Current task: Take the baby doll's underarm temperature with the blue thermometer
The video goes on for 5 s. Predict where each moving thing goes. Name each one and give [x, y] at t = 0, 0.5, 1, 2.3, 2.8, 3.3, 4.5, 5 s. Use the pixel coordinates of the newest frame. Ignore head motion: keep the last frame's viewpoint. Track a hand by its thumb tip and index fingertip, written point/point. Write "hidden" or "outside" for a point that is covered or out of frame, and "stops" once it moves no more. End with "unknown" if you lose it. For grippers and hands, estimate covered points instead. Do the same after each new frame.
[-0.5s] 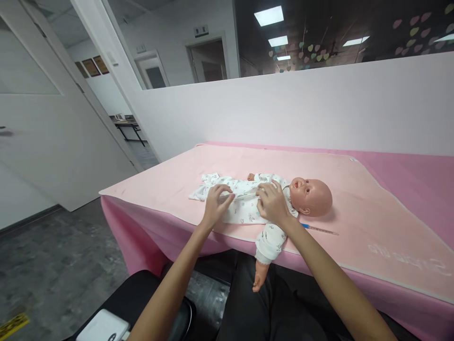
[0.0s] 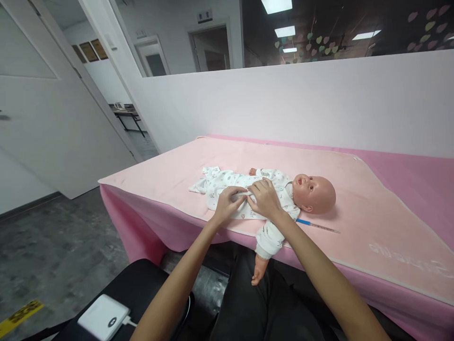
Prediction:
left hand: [246, 195]/[247, 192] [248, 197]/[250, 194] [249, 197]/[248, 196] [231, 186]/[234, 183] [248, 195]/[249, 190] [247, 196]/[247, 193] [238, 189]/[240, 191] [238, 189]/[240, 192]
right hand: [249, 195]/[249, 193] [251, 193]/[251, 195] [252, 192]/[249, 191] [258, 190]/[255, 192] [253, 192]/[253, 193] [250, 194]/[250, 188] [313, 207]/[314, 212] unknown

